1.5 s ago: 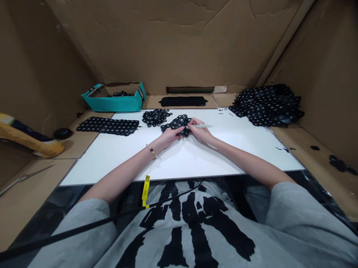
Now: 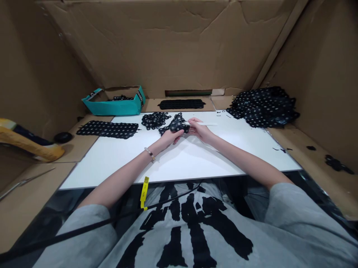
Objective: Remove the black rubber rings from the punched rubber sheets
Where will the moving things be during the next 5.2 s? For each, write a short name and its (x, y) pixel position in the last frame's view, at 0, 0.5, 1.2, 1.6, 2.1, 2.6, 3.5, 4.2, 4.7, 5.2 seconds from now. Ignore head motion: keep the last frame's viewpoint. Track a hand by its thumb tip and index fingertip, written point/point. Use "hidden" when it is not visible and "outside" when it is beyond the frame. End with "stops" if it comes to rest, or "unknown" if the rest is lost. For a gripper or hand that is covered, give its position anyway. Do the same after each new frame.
white pen-shaped poking tool: (202, 124) (202, 125) (202, 127) (202, 126) (202, 126) (202, 126) (204, 120) (202, 125) (202, 125) (197, 130)
left hand: (185, 131)/(179, 136) (183, 126)/(180, 130) (183, 127)/(180, 130) (184, 127)/(180, 131) (184, 129)/(181, 132) (182, 127)/(177, 133) (175, 124)/(174, 127) (181, 127)/(181, 129) (184, 127)/(181, 130) (184, 129)/(181, 131)
right hand: (188, 121)/(191, 123) (188, 124)/(190, 126) (186, 125)/(188, 126) (187, 125)/(189, 127) (188, 124)/(191, 126) (186, 126)/(189, 128) (191, 123)/(195, 125) (186, 125)/(188, 128) (187, 126)/(190, 128) (185, 129)/(188, 132)

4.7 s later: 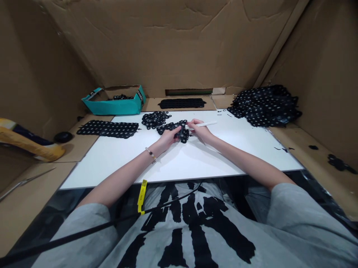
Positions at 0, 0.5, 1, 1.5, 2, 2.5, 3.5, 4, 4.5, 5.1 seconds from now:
white pen-shaped poking tool: (203, 124) (197, 129) (204, 123) (201, 126) (202, 126) (202, 127) (204, 123) (205, 122) (201, 126) (202, 125)
left hand: (184, 127)/(181, 129) (185, 128)/(181, 130) (184, 129)/(179, 134) (184, 129)/(179, 134) (185, 129)/(178, 134) (184, 129)/(179, 134) (185, 128)/(181, 132) (185, 128)/(182, 131) (183, 131)/(179, 134) (185, 133)/(175, 138)

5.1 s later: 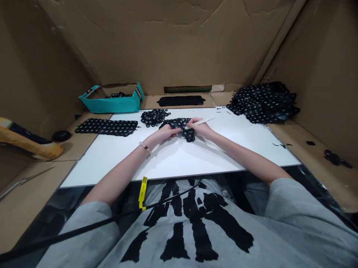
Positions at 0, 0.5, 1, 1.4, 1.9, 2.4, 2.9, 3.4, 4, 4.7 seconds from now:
left hand: (184, 130)/(174, 135) (184, 130)/(176, 134) (183, 130)/(176, 133) (181, 125)/(178, 130) (182, 124)/(177, 128) (183, 126)/(177, 129) (184, 130)/(179, 129) (184, 132)/(176, 134) (183, 129)/(175, 134) (181, 126)/(175, 131)

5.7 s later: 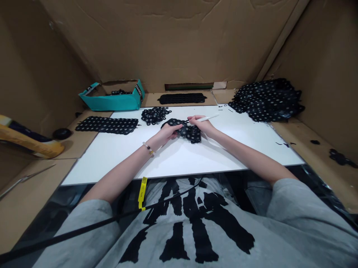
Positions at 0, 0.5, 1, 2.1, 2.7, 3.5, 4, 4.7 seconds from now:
white pen-shaped poking tool: (204, 119) (200, 124) (198, 126) (202, 122) (198, 126) (205, 117) (204, 119) (199, 124)

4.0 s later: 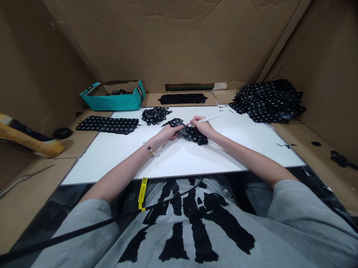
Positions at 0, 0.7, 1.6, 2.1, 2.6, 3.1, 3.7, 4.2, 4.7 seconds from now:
white pen-shaped poking tool: (204, 120) (200, 125) (202, 120) (197, 125) (198, 124) (200, 123) (200, 124) (197, 127) (204, 121)
left hand: (184, 126)/(179, 130) (185, 129)/(174, 129) (184, 126)/(176, 130) (183, 129)/(173, 130) (184, 130)/(173, 134) (184, 132)/(172, 134) (184, 132)/(173, 132) (184, 132)/(172, 134) (182, 125)/(175, 130)
right hand: (191, 122)/(194, 125) (188, 125)/(190, 128) (189, 122)/(192, 126) (186, 125)/(188, 128) (187, 125)/(189, 128) (188, 125)/(189, 128) (187, 125)/(189, 129) (187, 127)/(188, 131) (190, 121)/(191, 125)

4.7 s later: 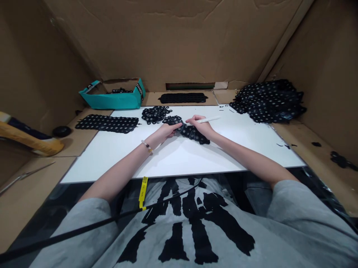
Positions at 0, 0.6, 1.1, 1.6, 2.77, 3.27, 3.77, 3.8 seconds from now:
white pen-shaped poking tool: (204, 121) (201, 123) (198, 122) (196, 124) (197, 126) (193, 129) (197, 125) (198, 124)
left hand: (182, 124)/(174, 129) (181, 125)/(174, 129) (181, 128)/(171, 132) (178, 137)/(177, 132) (178, 131)/(168, 133) (178, 134)/(170, 133) (177, 127)/(169, 127) (178, 128)/(169, 128)
right hand: (190, 120)/(191, 124) (187, 121)/(190, 126) (185, 123)/(187, 126) (181, 125)/(182, 126) (184, 129)/(181, 129) (182, 131)/(180, 132) (185, 132)/(186, 132) (186, 131)/(186, 131)

